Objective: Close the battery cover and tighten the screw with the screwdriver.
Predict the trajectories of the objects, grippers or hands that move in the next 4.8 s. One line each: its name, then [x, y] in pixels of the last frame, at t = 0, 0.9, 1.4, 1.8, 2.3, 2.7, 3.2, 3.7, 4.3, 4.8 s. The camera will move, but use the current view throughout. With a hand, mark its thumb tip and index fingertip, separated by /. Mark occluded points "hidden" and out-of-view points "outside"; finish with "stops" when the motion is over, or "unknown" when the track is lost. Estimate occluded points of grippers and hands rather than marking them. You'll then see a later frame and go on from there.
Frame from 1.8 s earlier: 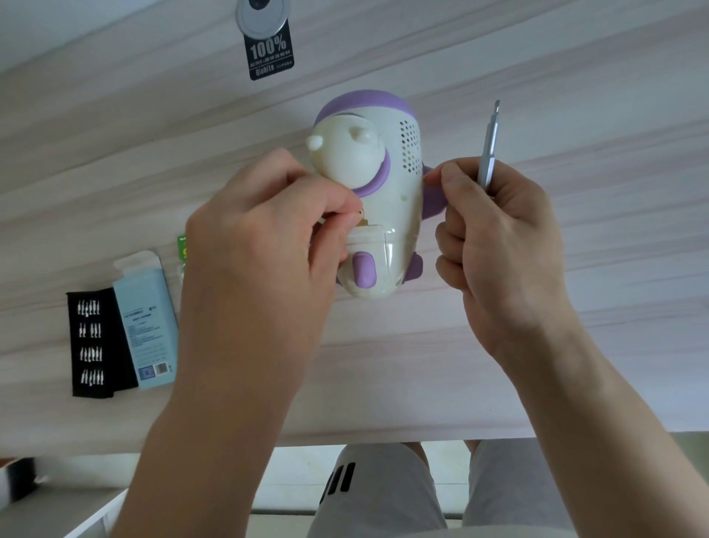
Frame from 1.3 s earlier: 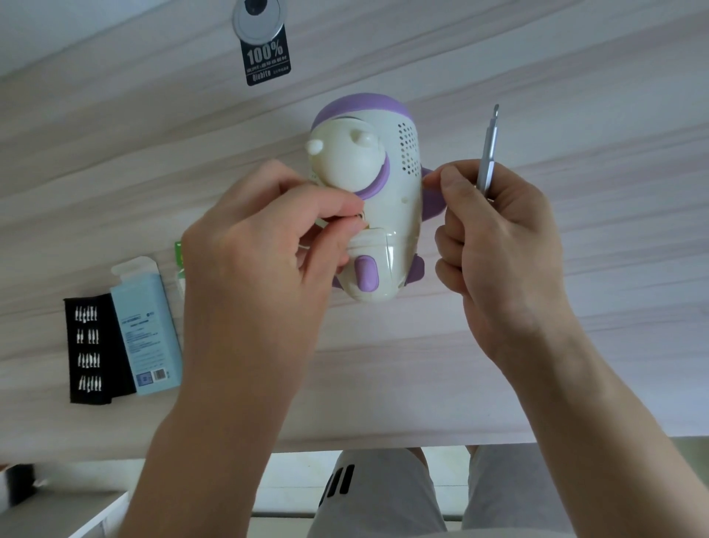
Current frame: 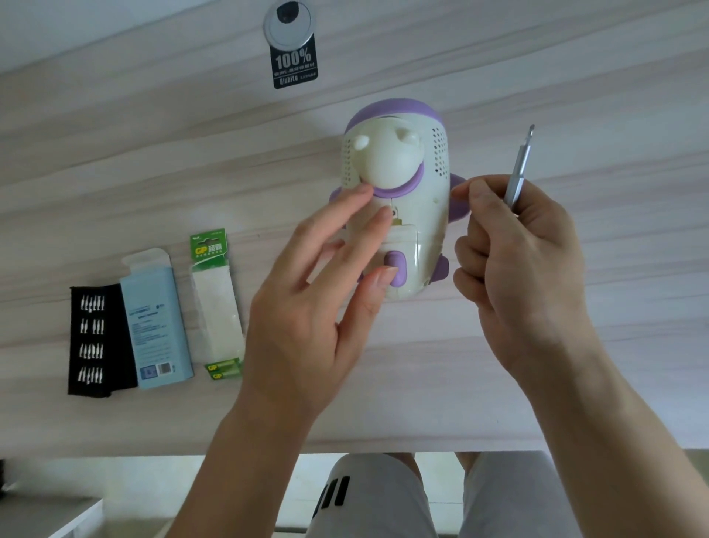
white and purple toy gun: [399, 197] [402, 202] [385, 208] [385, 209] [388, 203] [384, 205] stops
silver screwdriver handle: [515, 185] [523, 198] [522, 214] [501, 214] [482, 207] [464, 211] [461, 210] [462, 202] [446, 182] [441, 191]
small screwdriver bit: [531, 132] [514, 131] [421, 204] [405, 219] [385, 220] [373, 221] stops
left hand: [370, 249]/[373, 209] [389, 267]/[388, 213] [373, 247]/[381, 208] [370, 247]/[362, 189] [387, 223]/[354, 137] [387, 224]/[355, 141] [387, 224]/[358, 140] [387, 226]/[358, 142] [387, 221]/[364, 138] [388, 222]/[364, 140]
right hand: [476, 197]/[463, 207] [527, 210]/[496, 179] [511, 204]/[493, 212] [499, 196]/[477, 207] [474, 185]/[464, 194] [454, 190]/[448, 199] [451, 191]/[446, 198] [450, 186]/[448, 192] [412, 179]/[432, 175] [407, 191]/[425, 192]

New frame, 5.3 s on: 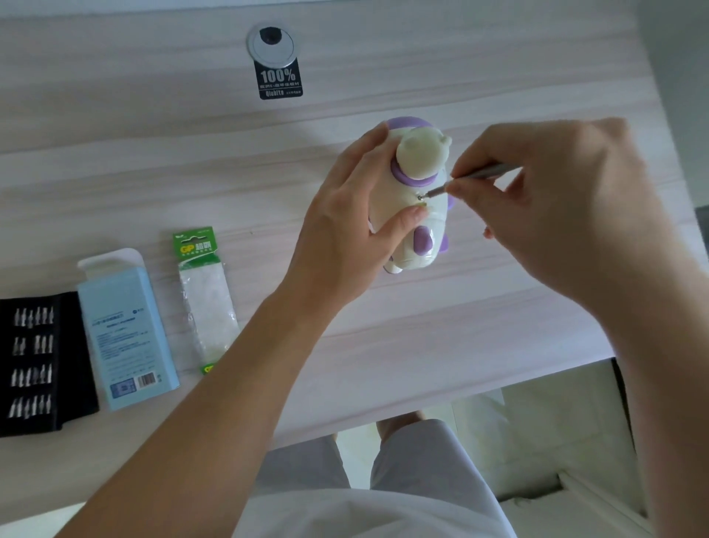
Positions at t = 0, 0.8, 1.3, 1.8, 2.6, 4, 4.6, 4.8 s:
silver screwdriver handle: [479, 176] [470, 179] [473, 179] [475, 177] [472, 187] [463, 185] [469, 178] [472, 176]
right hand: [462, 178]/[466, 182] [452, 179]/[465, 178] [457, 181]/[471, 182] [447, 179]/[479, 189] [456, 187]/[471, 184] [457, 185]/[470, 182] [445, 179]/[493, 191] [446, 175]/[473, 173]

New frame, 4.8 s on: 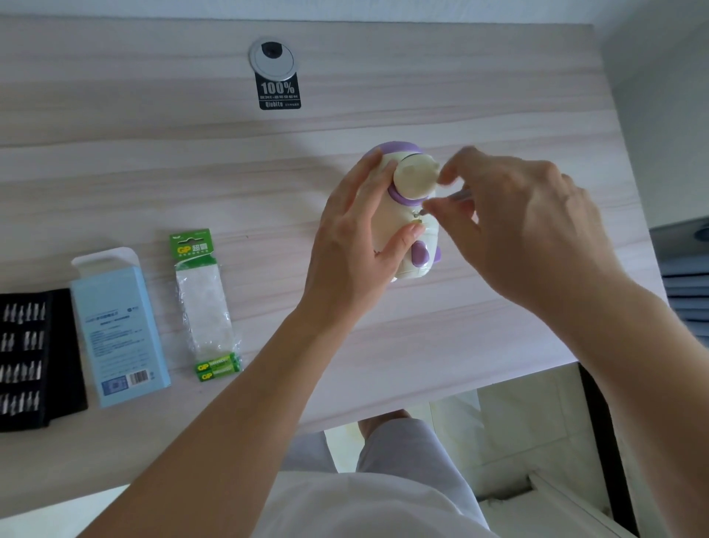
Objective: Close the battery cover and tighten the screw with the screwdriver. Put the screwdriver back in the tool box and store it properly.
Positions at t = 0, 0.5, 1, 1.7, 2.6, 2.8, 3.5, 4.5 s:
white and purple toy gun: [407, 211] [406, 212] [407, 211] [404, 212] [401, 216] [403, 215] [394, 227] [394, 227]
silver screwdriver handle: [459, 196] [448, 205] [455, 202] [458, 198] [478, 214] [484, 224] [606, 116] [433, 321]
small screwdriver bit: [419, 214] [418, 216] [419, 215] [419, 216] [422, 216] [427, 214] [591, 27] [453, 265]
left hand: [413, 224]/[388, 163] [412, 226]/[390, 165] [413, 224]/[391, 166] [413, 224]/[391, 165] [415, 226]/[409, 163] [419, 224]/[426, 158] [599, 139]/[604, 120] [420, 287]/[444, 281]
right hand: [436, 195]/[460, 193] [434, 207]/[453, 195] [443, 203]/[453, 195] [433, 195]/[475, 214] [462, 205]/[467, 226] [463, 216]/[466, 234] [590, 141]/[566, 161] [448, 247]/[458, 262]

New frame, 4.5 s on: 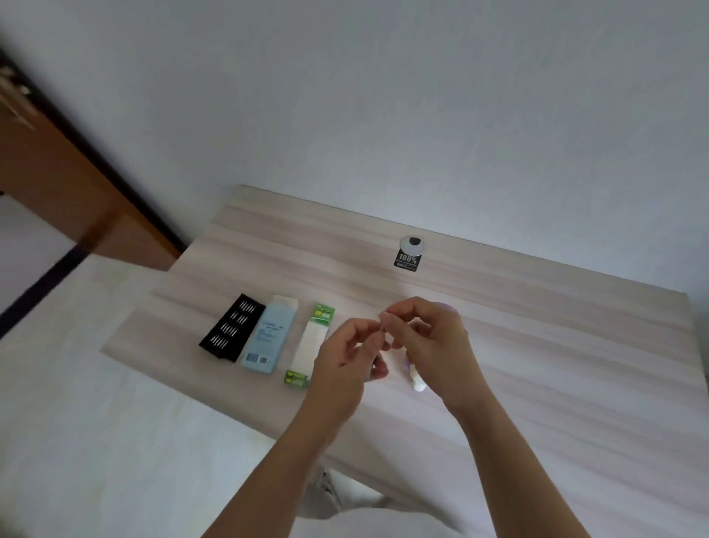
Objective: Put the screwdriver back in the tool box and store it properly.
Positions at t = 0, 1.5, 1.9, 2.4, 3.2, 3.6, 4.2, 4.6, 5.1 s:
silver screwdriver handle: [377, 349] [197, 308] hidden hidden hidden hidden hidden hidden hidden
small screwdriver bit: [382, 325] [236, 312] [231, 317] [235, 315] [233, 315] [231, 315] [234, 316] [233, 315] hidden
left hand: [377, 335]/[385, 337] [203, 310]/[193, 317] [204, 326]/[219, 323] [212, 326]/[231, 317] [212, 330]/[232, 314] [215, 331]/[233, 316] [215, 331]/[232, 319] [215, 331]/[232, 318] [213, 331]/[227, 315]
right hand: [384, 320]/[383, 323] [242, 310]/[241, 312] [237, 315]/[234, 315] [239, 310]/[239, 312] [237, 311]/[237, 313] [234, 313]/[237, 311] [238, 317]/[240, 314] [236, 315]/[240, 314] [233, 323]/[233, 314]

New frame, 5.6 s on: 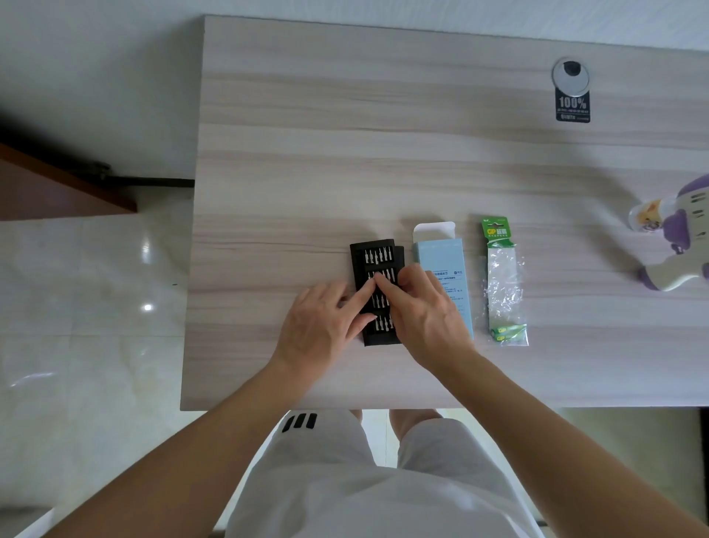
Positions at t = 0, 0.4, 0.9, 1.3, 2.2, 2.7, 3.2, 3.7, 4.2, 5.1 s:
silver screwdriver handle: hidden hidden hidden hidden [363, 309] [356, 285] [359, 286] [364, 299] stops
left hand: [369, 311]/[367, 279] [368, 311]/[368, 283] [373, 311]/[366, 289] [373, 309]/[364, 288] [353, 290]/[356, 296] [356, 286]/[351, 284] [361, 283]/[357, 282] [365, 282]/[353, 278] [364, 278]/[353, 279] [373, 292]/[367, 281]
right hand: [397, 300]/[382, 275] [397, 306]/[384, 286] [396, 302]/[388, 295] [395, 309]/[385, 284] [415, 302]/[406, 299] [409, 279]/[403, 282] [392, 279]/[399, 273] stops

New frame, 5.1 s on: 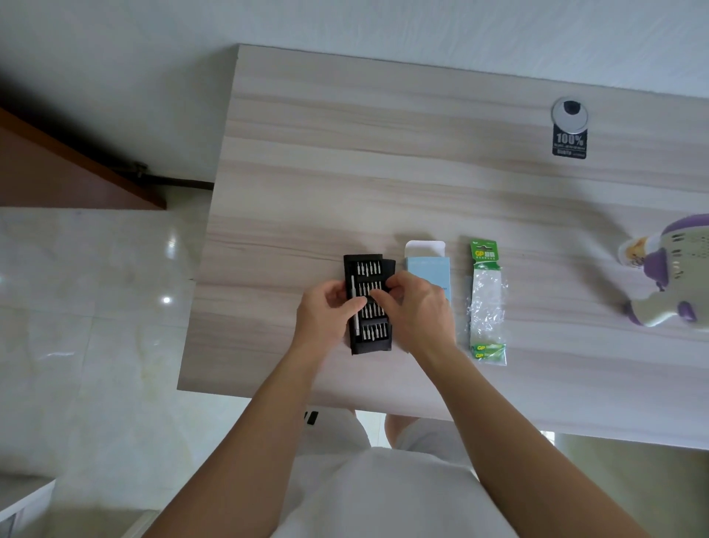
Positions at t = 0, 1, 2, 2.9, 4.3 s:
silver screwdriver handle: [356, 305] [287, 291] [292, 288] [540, 187] [544, 197]
black screwdriver bit tray: [368, 304] [306, 289] [312, 285] [557, 165] [559, 184]
black tool case sleeve: [390, 268] [361, 289] [373, 291] [554, 298] [540, 314]
left hand: [361, 300]/[357, 289] [292, 285]/[293, 274] [297, 277]/[303, 268] [553, 219]/[566, 198] [561, 285]/[555, 242]
right hand: [374, 289]/[387, 287] [343, 302]/[389, 280] [375, 282]/[387, 272] [600, 294]/[622, 257] [583, 293]/[575, 256]

